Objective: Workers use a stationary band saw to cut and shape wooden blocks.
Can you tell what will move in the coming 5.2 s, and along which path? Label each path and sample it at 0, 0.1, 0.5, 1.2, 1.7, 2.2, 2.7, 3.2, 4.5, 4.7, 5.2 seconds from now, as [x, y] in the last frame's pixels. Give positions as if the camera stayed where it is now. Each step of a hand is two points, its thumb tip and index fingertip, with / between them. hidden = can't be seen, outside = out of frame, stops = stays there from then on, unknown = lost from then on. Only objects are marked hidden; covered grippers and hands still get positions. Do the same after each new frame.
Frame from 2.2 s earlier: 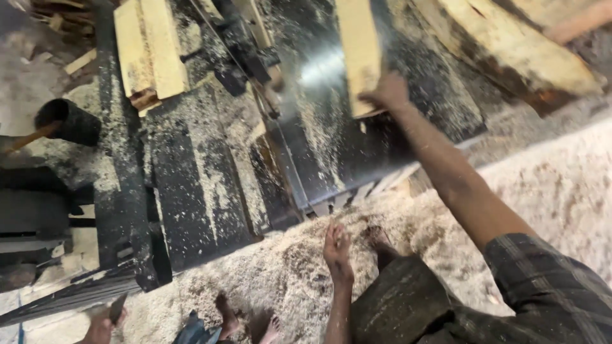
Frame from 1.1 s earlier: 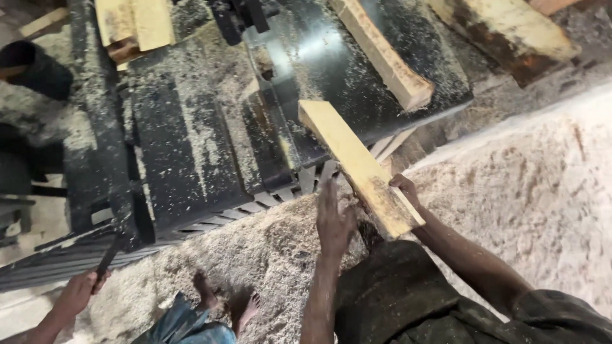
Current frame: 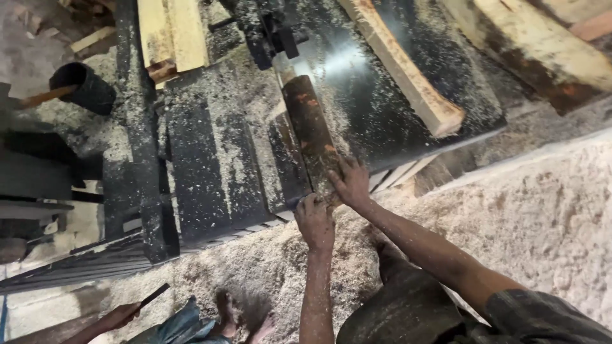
short yellow wood block with dark bark: [312, 134] [309, 126] [299, 90] [408, 62] [408, 62] [408, 62] [408, 62] [408, 62] [369, 133] [340, 159] [295, 128]
long speckled wood strip with flared end: [402, 67] [402, 67] [402, 67] [369, 134] [322, 200] [316, 166] [303, 149] [303, 132] hidden hidden hidden
left hand: [332, 208]/[323, 202] [328, 196]/[313, 185] [308, 138]/[283, 127] [376, 237]/[370, 224] [364, 295]/[360, 275] [155, 294]/[167, 309] [267, 255]/[266, 252] [338, 227]/[328, 218] [319, 226]/[294, 203] [119, 269]/[146, 275] [337, 194]/[318, 189]
right hand: [329, 172]/[336, 154] [331, 162]/[338, 147] [319, 106]/[324, 99] [368, 190]/[379, 149] [327, 277]/[342, 216] [313, 233]/[334, 177] [327, 212]/[327, 184] [332, 208]/[334, 194] [357, 166]/[381, 137] [336, 186]/[348, 163] [300, 154]/[305, 133]

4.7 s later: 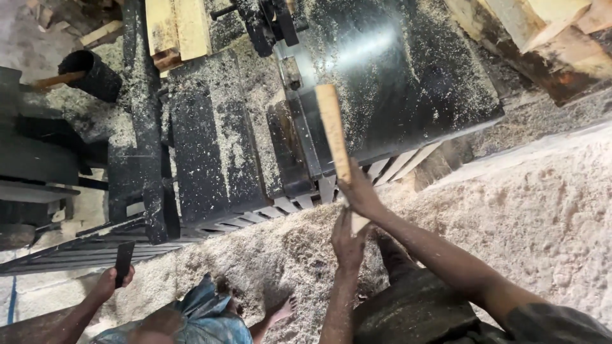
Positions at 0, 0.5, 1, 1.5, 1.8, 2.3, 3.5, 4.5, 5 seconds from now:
short yellow wood block with dark bark: [338, 153] [295, 121] [293, 109] [289, 103] [289, 90] [283, 71] hidden hidden hidden
curved pale yellow wood plank: hidden hidden hidden hidden hidden outside [338, 185] [306, 115] [297, 91]
left hand: [118, 255]/[144, 262] [336, 189]/[317, 184] [316, 171]/[306, 162] [302, 156]/[296, 148] [291, 126]/[290, 123] [303, 156]/[281, 141] outside [197, 11]/outside [197, 8]/outside
right hand: [334, 180]/[347, 158] [300, 147]/[306, 127] [312, 140]/[310, 129] [316, 143]/[314, 135] [305, 117]/[305, 106] [485, 19]/outside [361, 275]/[376, 220] [329, 205]/[344, 169] [312, 170]/[327, 138]

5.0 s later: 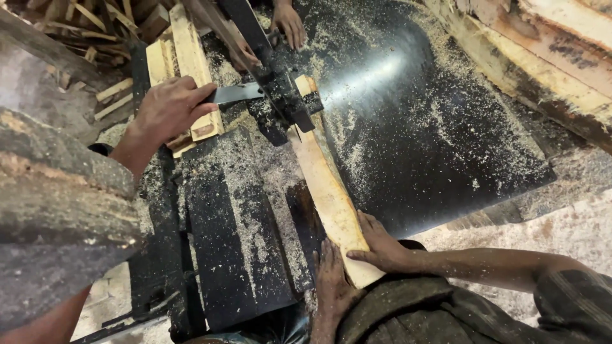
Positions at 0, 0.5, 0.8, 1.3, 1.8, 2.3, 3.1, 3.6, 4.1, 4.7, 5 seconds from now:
curved pale yellow wood plank: [328, 186] [315, 170] [312, 169] [299, 127] [293, 70] [293, 70] [381, 173] [357, 262] [330, 243] [318, 192] [317, 188]
left hand: [215, 109]/[213, 85] [212, 114]/[213, 90] [214, 116]/[213, 91] [211, 113]/[211, 89] [218, 113]/[216, 93] [199, 135]/[191, 120] [422, 315]/[379, 266] outside unknown
right hand: [348, 255]/[359, 211] [330, 223]/[344, 185] [351, 236]/[351, 206] [320, 166]/[325, 137] [388, 218]/[393, 188] [434, 224]/[443, 195] [394, 242]/[402, 188] outside/[383, 282] [350, 324]/[364, 255] [333, 263]/[341, 207] [326, 248]/[338, 193]

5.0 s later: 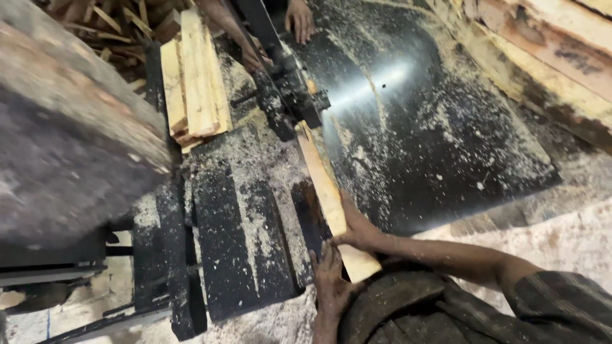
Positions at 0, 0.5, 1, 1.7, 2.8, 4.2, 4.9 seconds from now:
curved pale yellow wood plank: [323, 182] [324, 179] [319, 156] [325, 112] [428, 110] stops
pinkish wood block with orange edges: [545, 43] [545, 43] [545, 43] [545, 43] [439, 134] [357, 240] [352, 230]
left hand: [367, 281]/[334, 243] [355, 273]/[338, 258] [349, 247]/[335, 234] [324, 192]/[304, 183] [358, 254]/[328, 236] [409, 341]/[372, 297] [403, 323]/[368, 285]
right hand: [330, 242]/[343, 189] [363, 232]/[357, 224] [357, 206]/[349, 204] [453, 105]/[480, 86] [438, 151]/[472, 100] [359, 300]/[378, 240] [356, 287]/[372, 227]

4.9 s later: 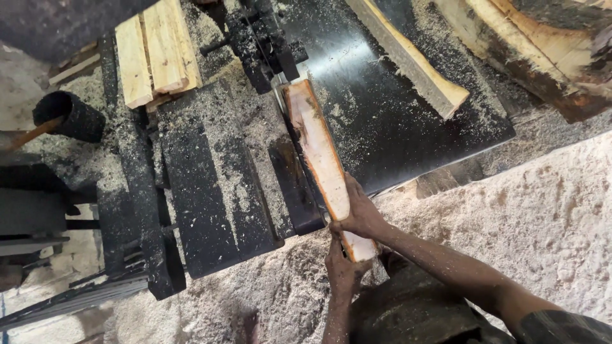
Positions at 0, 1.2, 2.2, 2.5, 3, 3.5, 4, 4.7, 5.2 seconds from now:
curved pale yellow wood plank: [406, 54] [406, 54] [406, 54] [406, 54] [378, 155] [337, 222] [409, 192] [364, 18] hidden
pinkish wood block with orange edges: [325, 167] [315, 132] [275, 85] [290, 42] [290, 42] [290, 42] [290, 42] [460, 93] [393, 225]
left hand: [372, 259]/[340, 230] [336, 212]/[322, 196] [313, 156]/[299, 140] [326, 187]/[310, 174] [420, 270]/[386, 235] [401, 328]/[375, 289] outside/[448, 287] [413, 203]/[380, 171] [408, 304]/[375, 273]
right hand: [328, 229]/[344, 173] [324, 194]/[342, 158] [304, 97]/[305, 79] [339, 74]/[353, 37] [389, 224]/[398, 181] [345, 291]/[355, 236] [414, 246]/[412, 230] [443, 134]/[473, 94] [369, 287]/[395, 228]

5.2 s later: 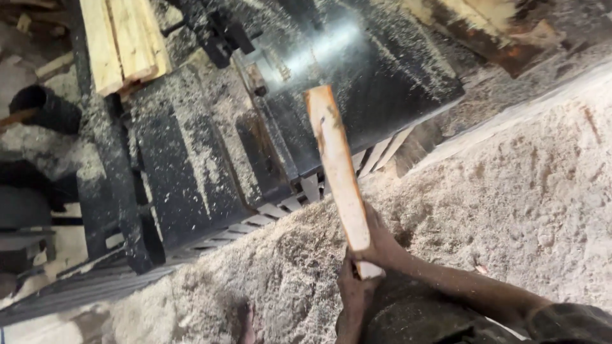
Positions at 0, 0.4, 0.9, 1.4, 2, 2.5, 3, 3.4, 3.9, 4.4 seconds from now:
pinkish wood block with orange edges: [342, 177] [287, 165] [263, 133] [275, 122] [255, 90] [273, 79] outside stops
slender orange wood piece with gray bark: outside outside outside outside outside outside outside [329, 130] [309, 191] [301, 178]
left hand: [384, 271]/[353, 246] [347, 262]/[325, 251] [330, 239]/[313, 225] [313, 213]/[299, 203] [298, 175]/[285, 165] [284, 151]/[267, 144] [294, 167]/[271, 155] [369, 236]/[353, 217] [365, 309]/[346, 284] [357, 275]/[320, 245]
right hand: [345, 257]/[366, 200] [311, 241]/[326, 187] [296, 215]/[311, 163] [307, 175]/[306, 157] [298, 137]/[292, 132] [294, 122]/[295, 99] [457, 55]/[485, 21] [373, 228]/[373, 200] [342, 283]/[342, 238] [326, 261]/[331, 222]

